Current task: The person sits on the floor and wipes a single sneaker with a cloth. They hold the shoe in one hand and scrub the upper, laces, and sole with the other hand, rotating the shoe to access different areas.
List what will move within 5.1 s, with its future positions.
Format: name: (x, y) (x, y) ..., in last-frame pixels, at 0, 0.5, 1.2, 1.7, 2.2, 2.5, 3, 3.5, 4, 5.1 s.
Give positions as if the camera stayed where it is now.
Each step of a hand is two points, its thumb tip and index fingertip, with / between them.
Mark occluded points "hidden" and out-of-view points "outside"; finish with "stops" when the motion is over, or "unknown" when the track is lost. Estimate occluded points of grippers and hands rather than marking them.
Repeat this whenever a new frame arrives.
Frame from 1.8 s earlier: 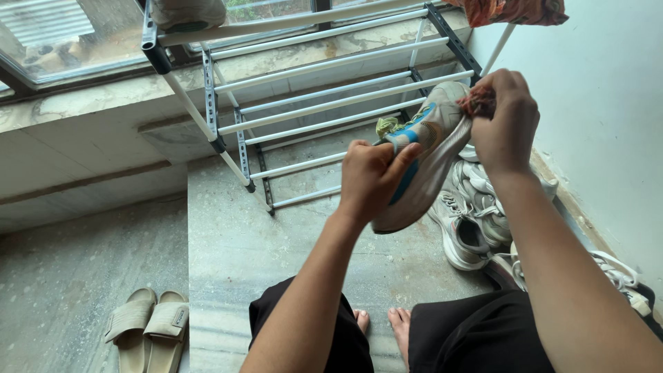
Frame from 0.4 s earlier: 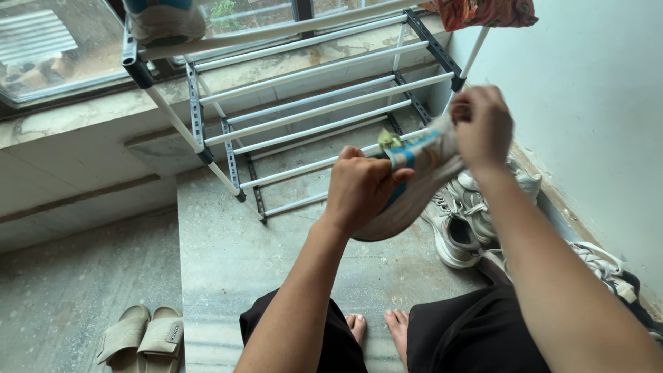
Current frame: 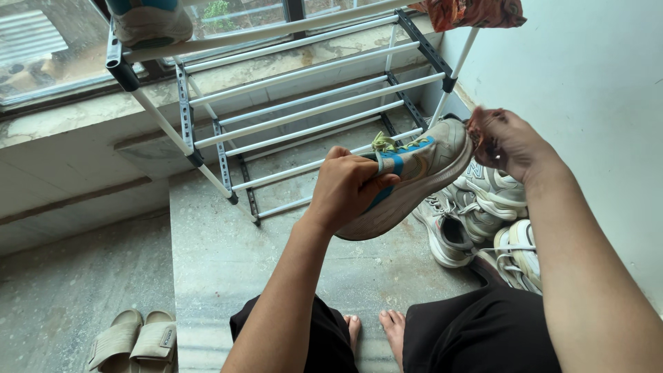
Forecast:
gray and blue sneaker with green laces: (409, 176) (399, 144) (378, 144) (378, 148) (360, 154) (360, 157) (378, 162) (368, 158) (378, 172) (388, 153)
small dark orange rag: (480, 133) (477, 108) (447, 110) (425, 93) (377, 139) (377, 149) (408, 108) (384, 139) (406, 121) (476, 105)
left hand: (399, 178)/(376, 190) (383, 168)/(354, 142) (385, 199)/(359, 111) (385, 192)/(360, 125) (387, 186)/(350, 132) (390, 184)/(351, 131) (399, 190)/(371, 133) (399, 178)/(369, 137) (396, 204)/(393, 150) (382, 175)/(411, 133)
right hand: (479, 107)/(478, 118) (448, 119)/(471, 95) (415, 128)/(429, 100) (414, 98)/(427, 72) (378, 135)/(381, 135) (377, 146)/(381, 146) (407, 105)/(408, 92) (392, 134)/(387, 129) (416, 120)/(400, 113) (442, 119)/(460, 101)

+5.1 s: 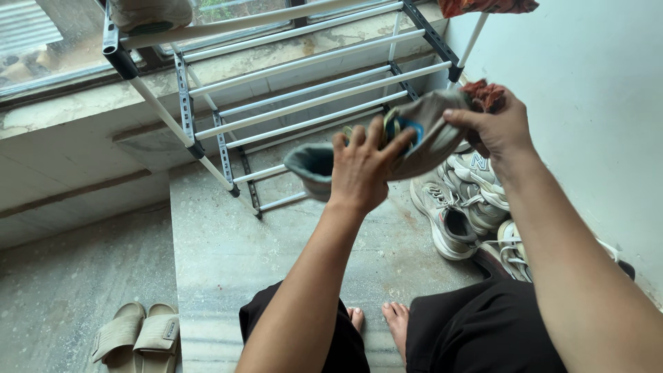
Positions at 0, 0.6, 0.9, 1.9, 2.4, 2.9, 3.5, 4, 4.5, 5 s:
gray and blue sneaker with green laces: (392, 147) (407, 132) (403, 143) (360, 150) (357, 156) (363, 139) (360, 141) (363, 138) (364, 130) (334, 118)
small dark orange rag: (483, 97) (494, 81) (479, 85) (391, 129) (395, 126) (444, 113) (398, 113) (435, 125) (445, 119) (350, 114)
left hand: (385, 170)/(415, 127) (364, 134)/(366, 150) (356, 132)/(370, 158) (392, 171)/(393, 172) (395, 171)/(398, 171) (386, 159)/(385, 148) (383, 165)/(384, 150) (383, 159)/(384, 144) (308, 132)/(338, 124) (303, 129)/(342, 111)
right hand: (447, 113)/(466, 93) (455, 98)/(480, 75) (447, 104)/(469, 75) (397, 137)/(384, 123) (399, 126)/(381, 111) (445, 109)/(432, 102) (407, 123)/(390, 104) (437, 135)/(423, 113) (442, 138)/(434, 105) (361, 135)/(351, 106)

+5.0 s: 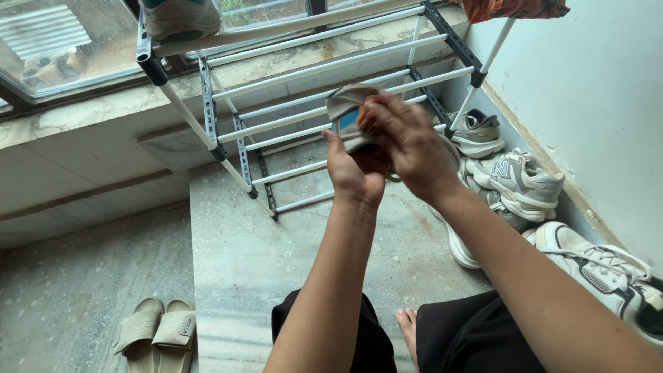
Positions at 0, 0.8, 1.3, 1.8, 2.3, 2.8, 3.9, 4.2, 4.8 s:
gray and blue sneaker with green laces: (354, 119) (362, 110) (383, 113) (371, 111) (368, 117) (382, 118) (388, 148) (395, 151) (341, 170)
small dark orange rag: (371, 116) (384, 99) (420, 129) (389, 86) (444, 108) (470, 106) (404, 115) (464, 100) (386, 119)
left hand: (323, 130)/(363, 112) (340, 122)/(374, 108) (352, 117)/(389, 110) (362, 120)/(389, 113) (292, 129)/(330, 115) (377, 126)/(378, 135) (356, 131)/(381, 132) (360, 134)/(383, 141) (370, 135)/(386, 142)
right hand: (382, 137)/(372, 108) (398, 123)/(380, 95) (416, 129)/(416, 106) (402, 111)/(390, 78) (450, 133)/(436, 102) (446, 138)/(463, 105) (417, 128)/(399, 108) (474, 94)/(472, 64) (407, 164)/(370, 124)

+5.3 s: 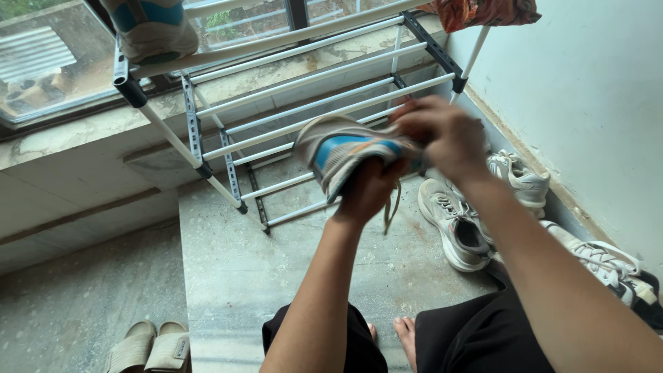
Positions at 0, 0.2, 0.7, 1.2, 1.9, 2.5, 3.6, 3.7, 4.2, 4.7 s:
gray and blue sneaker with green laces: (354, 151) (350, 151) (379, 137) (354, 115) (345, 120) (356, 134) (311, 127) (311, 129) (322, 132) (341, 134)
small dark orange rag: (409, 116) (378, 111) (468, 89) (390, 85) (346, 107) (406, 80) (367, 199) (372, 172) (426, 118) outside
left hand: (409, 159)/(402, 146) (411, 160)/(404, 148) (392, 117)/(395, 123) (346, 106)/(363, 100) (306, 119)/(342, 121) (316, 120)/(345, 134) (266, 160)/(290, 137) (266, 158)/(291, 137) (273, 148)/(304, 130) (297, 133)/(328, 121)
right hand: (401, 136)/(395, 131) (384, 137)/(368, 124) (476, 107)/(465, 69) (395, 118)/(373, 94) (354, 137)/(342, 121) (428, 107)/(411, 71) (369, 212)/(354, 205) (379, 188)/(365, 172) (444, 97)/(436, 86) outside

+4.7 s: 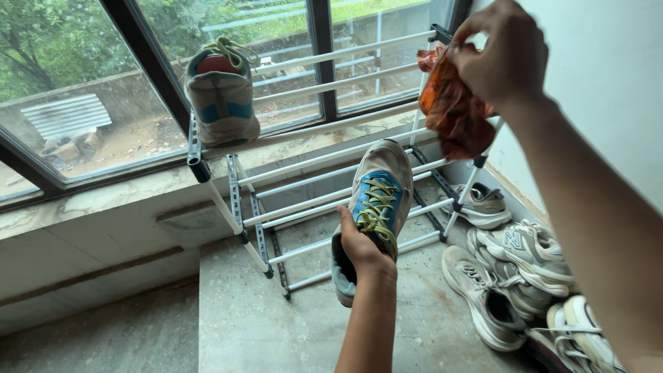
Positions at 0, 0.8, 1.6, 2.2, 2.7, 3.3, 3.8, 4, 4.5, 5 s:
gray and blue sneaker with green laces: (377, 209) (374, 211) (382, 208) (403, 221) (397, 252) (422, 239) (389, 247) (369, 245) (407, 238) (383, 232)
small dark orange rag: (454, 109) (437, 89) (434, 119) stops
large orange patterned cloth: (427, 62) (427, 62) (487, 80) outside (434, 245) (525, 200) (470, 218) (457, 207) (470, 215) (474, 207)
left hand: (336, 208)/(364, 196) (336, 205)/(362, 200) (336, 208)/(369, 201) (355, 213)/(387, 206) (374, 220)/(402, 213) (398, 215)/(410, 226) (439, 247)/(435, 240) (432, 238)/(429, 225) (450, 259)/(449, 245) (419, 240)/(416, 227)
right hand: (463, 35)/(467, 31) (436, 38)/(436, 29) (509, 97)/(525, 75) outside/(639, 45) (403, 230)/(420, 202) (541, 163)/(543, 156) (433, 198)/(426, 193) (416, 214)/(406, 207) (457, 197)/(446, 195) (450, 209)/(444, 206)

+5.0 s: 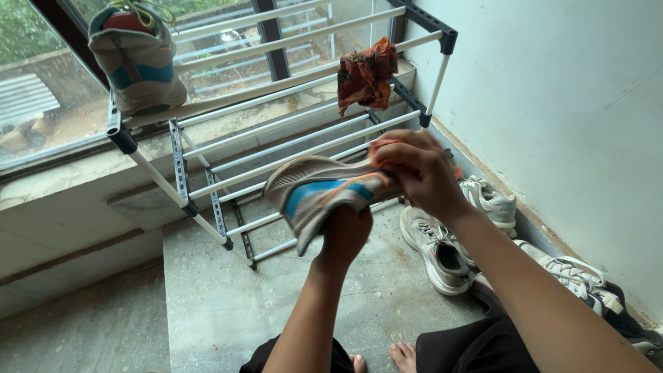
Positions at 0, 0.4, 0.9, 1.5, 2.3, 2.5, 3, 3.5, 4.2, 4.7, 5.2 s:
gray and blue sneaker with green laces: (329, 195) (359, 175) (344, 174) (347, 188) (314, 173) (326, 145) (320, 157) (341, 215) (313, 154) (309, 146) (357, 183)
large orange patterned cloth: (392, 155) (454, 147) (351, 190) (394, 160) (336, 198) (349, 196) (376, 193) (341, 185) (344, 184) (360, 160) (365, 133)
left hand: (364, 199)/(361, 188) (344, 177)/(346, 173) (314, 171)/(337, 171) (320, 184)/(338, 182) (278, 176)/(307, 165) (290, 167)/(325, 160) (344, 186)/(340, 181) (313, 176)/(334, 177) (349, 180)/(341, 178) (349, 177)/(350, 170) (304, 164)/(324, 152)
right hand: (383, 164)/(374, 161) (484, 111)/(477, 102) (346, 185)/(339, 168) (409, 127)/(405, 117) (316, 258)/(323, 179) (325, 234)/(341, 170) (377, 169)/(375, 146) (332, 196)/(332, 161) (334, 220)/(327, 172) (362, 191)/(343, 144) (367, 165)/(354, 129)

